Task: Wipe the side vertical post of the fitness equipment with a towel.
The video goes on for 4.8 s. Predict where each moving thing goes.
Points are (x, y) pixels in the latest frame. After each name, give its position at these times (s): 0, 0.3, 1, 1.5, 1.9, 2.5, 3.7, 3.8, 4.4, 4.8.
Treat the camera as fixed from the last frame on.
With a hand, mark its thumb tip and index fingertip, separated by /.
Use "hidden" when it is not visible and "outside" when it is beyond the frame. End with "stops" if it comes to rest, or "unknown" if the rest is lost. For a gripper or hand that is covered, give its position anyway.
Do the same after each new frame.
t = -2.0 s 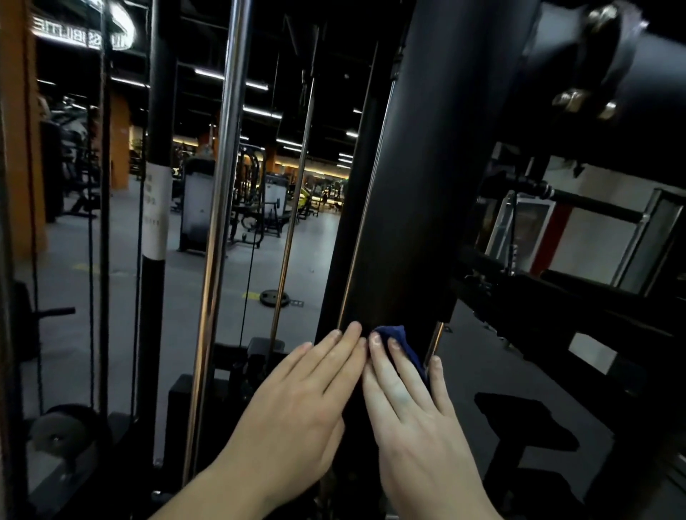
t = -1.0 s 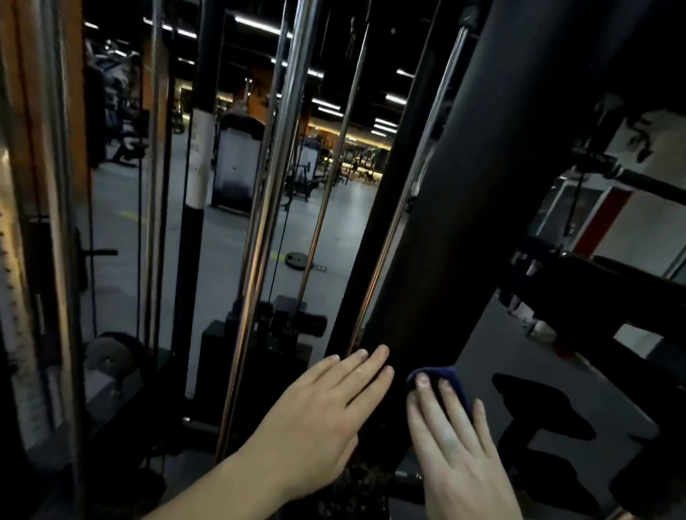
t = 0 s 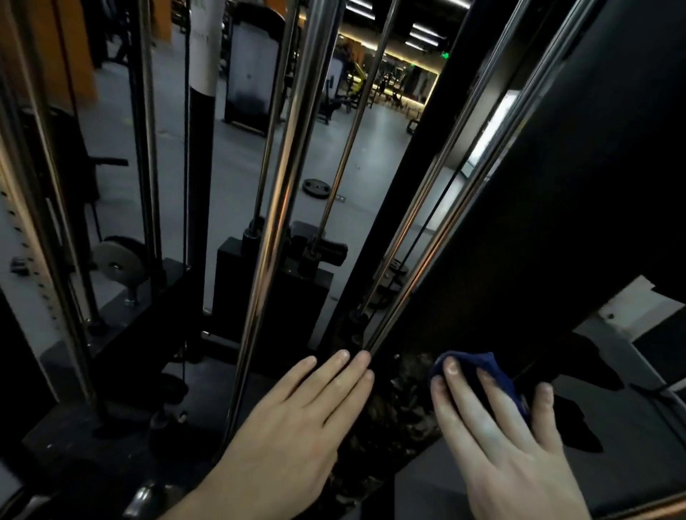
dark blue towel: (477, 374) (470, 366) (471, 371) (469, 367) (454, 390) (456, 346) (414, 357) (416, 362) (451, 406) (451, 410)
left hand: (324, 432)/(362, 370) (351, 425)/(386, 373) (281, 434)/(319, 397) (298, 399)/(335, 368) (292, 395)/(334, 367) stops
right hand: (469, 422)/(442, 371) (460, 428)/(435, 378) (482, 429)/(446, 388) (468, 419)/(434, 385) (483, 459)/(427, 400) (473, 409)/(422, 363) (411, 401)/(368, 356) (417, 412)/(377, 360) (432, 451)/(422, 415) (426, 451)/(424, 419)

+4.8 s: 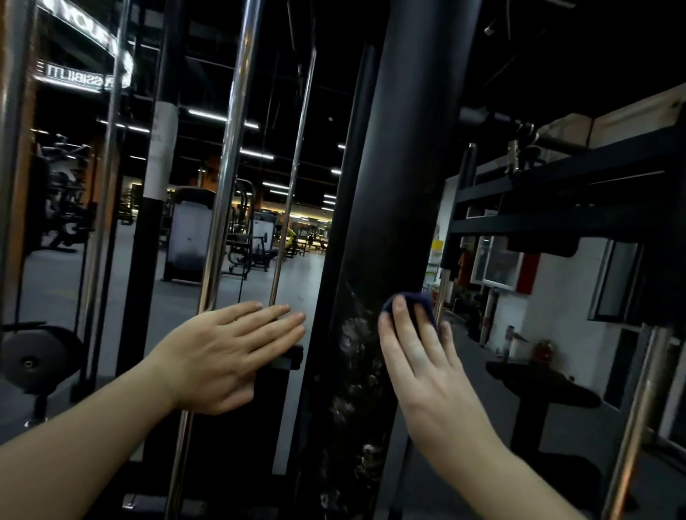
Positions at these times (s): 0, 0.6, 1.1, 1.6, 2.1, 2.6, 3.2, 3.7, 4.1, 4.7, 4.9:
dark blue towel: (412, 306) (378, 290) (345, 270) (365, 302) (353, 304) (363, 324) (388, 345) (370, 370) (364, 339) (377, 372) (371, 380)
right hand: (410, 378)/(391, 315) (395, 360)/(359, 310) (358, 325)/(321, 281) (388, 361)/(355, 325) (374, 362)/(346, 327) (390, 383)/(347, 343) (405, 419)/(363, 356) (384, 423)/(354, 379) (388, 387)/(351, 355) (391, 436)/(357, 389) (387, 445)/(351, 395)

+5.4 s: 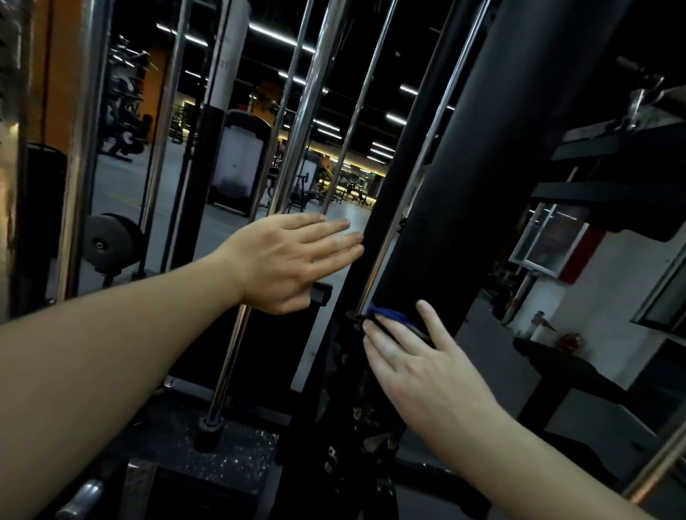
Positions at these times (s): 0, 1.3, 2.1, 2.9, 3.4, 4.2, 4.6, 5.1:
dark blue towel: (391, 318) (419, 380) (381, 345) (406, 370) (397, 411) (352, 461) (343, 461) (353, 430)
left hand: (319, 282)/(356, 233) (305, 310)/(344, 265) (307, 313)/(345, 264) (305, 312)/(343, 264) (304, 310)/(341, 263) (304, 305)/(334, 259) stops
right hand: (392, 371)/(378, 334) (420, 439)/(404, 382) (368, 395)/(358, 345) (405, 424)/(386, 368) (420, 442)/(413, 391) (388, 493)/(370, 442) (372, 481)/(359, 430) (384, 454)/(372, 402)

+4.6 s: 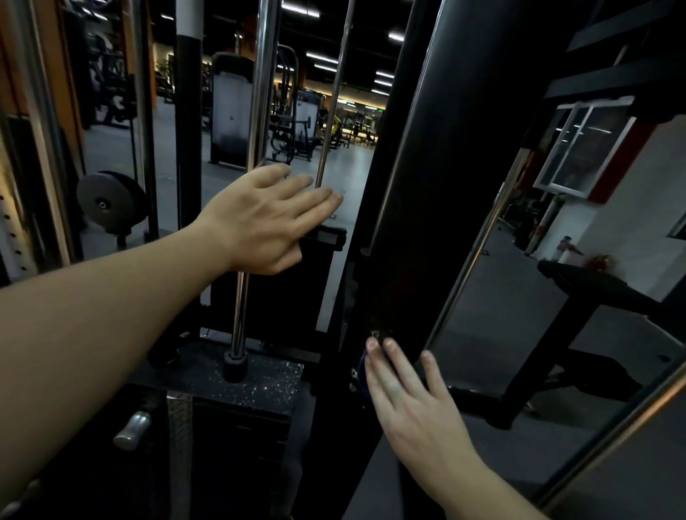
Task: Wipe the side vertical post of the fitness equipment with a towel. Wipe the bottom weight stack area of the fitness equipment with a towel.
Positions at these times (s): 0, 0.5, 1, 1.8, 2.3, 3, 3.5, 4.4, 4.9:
dark blue towel: (364, 381) (371, 351) (367, 365) (360, 386) hidden hidden hidden hidden (406, 345)
left hand: (305, 233)/(331, 180) (304, 234)/(330, 182) (302, 231)/(324, 180) (303, 233)/(327, 182) (306, 236)/(335, 183) (309, 241)/(339, 184) (307, 347)/(341, 293) (360, 397)/(377, 372) (367, 457)/(391, 316)
right hand: (393, 395)/(378, 352) (403, 370)/(388, 324) (352, 316)/(352, 263) (390, 410)/(372, 370) (377, 423)/(360, 383) (376, 429)/(360, 385) (411, 423)/(388, 384) (380, 293)/(378, 271) (442, 376)/(427, 308)

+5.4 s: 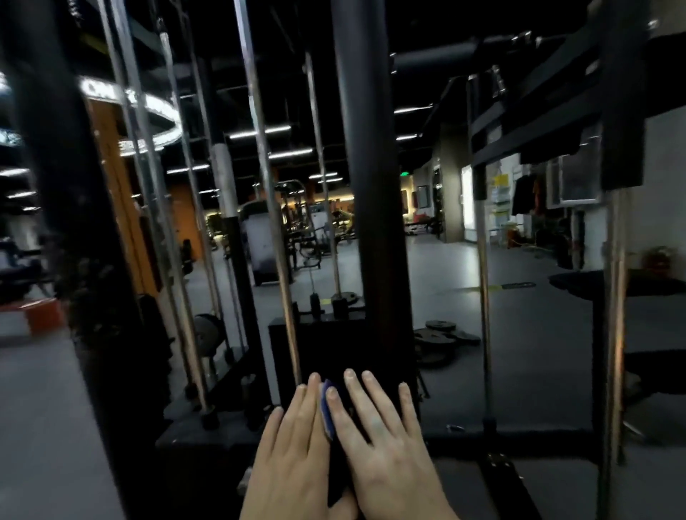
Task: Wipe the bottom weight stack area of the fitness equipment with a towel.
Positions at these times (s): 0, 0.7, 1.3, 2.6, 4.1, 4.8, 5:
dark blue towel: (328, 410) (287, 453) (305, 438) (306, 440) (309, 447) (313, 446) (317, 439)
left hand: (346, 484)/(323, 401) (289, 485)/(280, 439) (301, 455)/(294, 421) (302, 457)/(293, 420) (293, 474)/(289, 425) (294, 476)/(287, 424) (296, 479)/(289, 425)
right hand: (354, 436)/(340, 404) (298, 489)/(293, 432) (311, 452)/(317, 421) (321, 453)/(316, 425) (318, 449)/(312, 410) (303, 455)/(322, 407) (305, 448)/(321, 397)

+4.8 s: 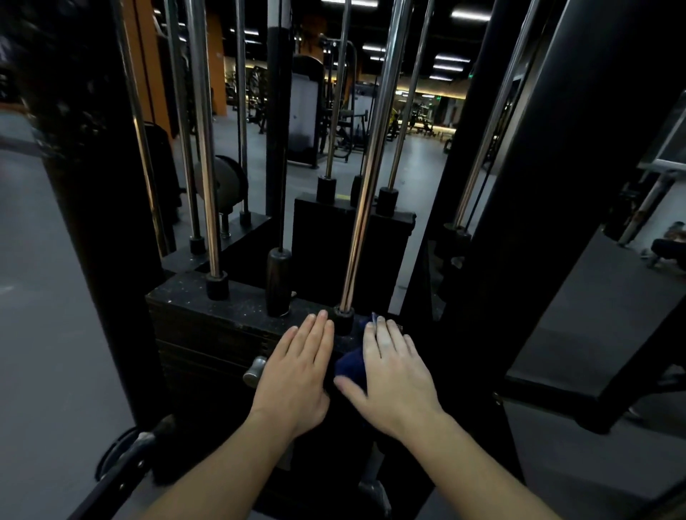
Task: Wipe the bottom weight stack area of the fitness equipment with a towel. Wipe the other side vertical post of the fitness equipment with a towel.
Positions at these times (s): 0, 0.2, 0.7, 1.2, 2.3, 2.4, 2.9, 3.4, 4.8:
dark blue towel: (353, 362) (357, 354) (381, 359) (282, 385) outside outside hidden hidden hidden
left hand: (318, 386)/(320, 325) (320, 390)/(322, 326) (324, 379)/(325, 317) (239, 413)/(249, 343) outside outside unknown
right hand: (340, 371)/(371, 319) (341, 361)/(370, 306) (390, 378)/(395, 321) (304, 374)/(292, 324) outside outside unknown

